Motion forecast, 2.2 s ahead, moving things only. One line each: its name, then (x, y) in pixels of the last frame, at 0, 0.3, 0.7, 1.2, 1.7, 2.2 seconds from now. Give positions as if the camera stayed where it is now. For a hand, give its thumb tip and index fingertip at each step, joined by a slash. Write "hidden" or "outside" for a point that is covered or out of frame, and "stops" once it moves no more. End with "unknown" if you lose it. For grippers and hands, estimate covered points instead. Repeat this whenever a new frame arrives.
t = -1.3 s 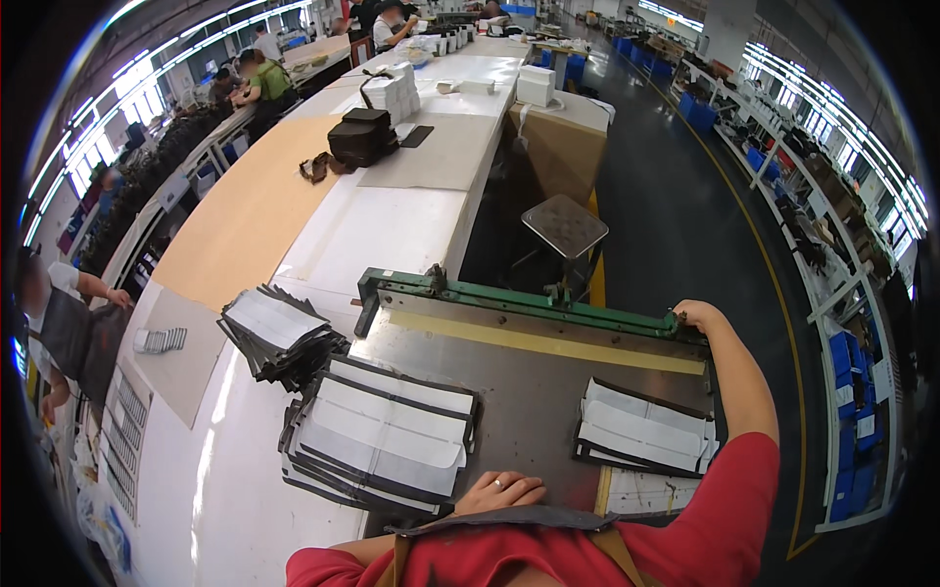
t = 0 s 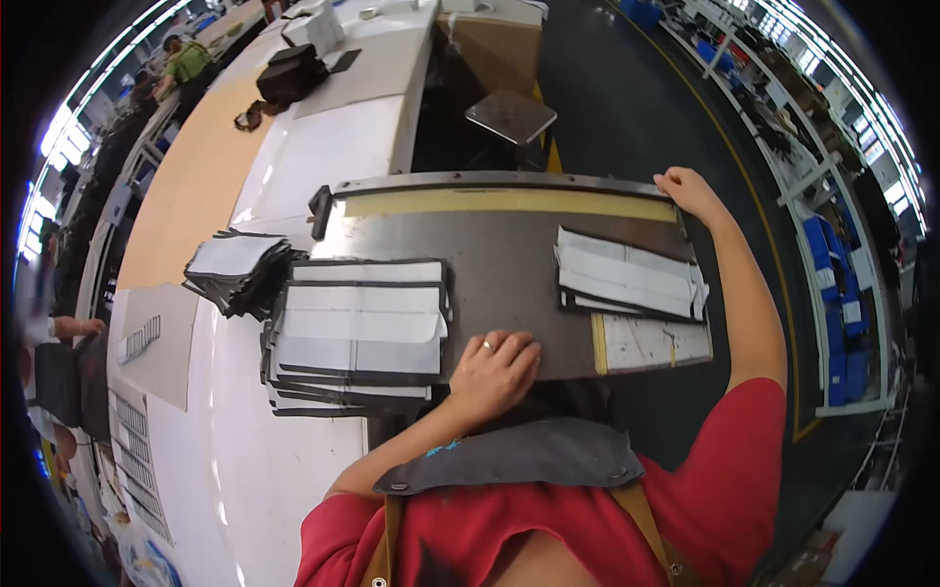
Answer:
white fabric panel with black edges: (367, 274) (367, 274) (367, 274) (371, 258) (450, 218) (454, 218)
left hand: (536, 362)/(538, 347) (536, 365)/(545, 354) (422, 369)/(427, 356) (419, 385)/(417, 366) (406, 268)/(408, 240) (415, 225)/(412, 198)
right hand: (661, 174)/(672, 190) (610, 233)/(617, 245) (449, 256)/(456, 245) (436, 232)/(427, 230) (524, 181)/(519, 175) (518, 218)/(518, 195)

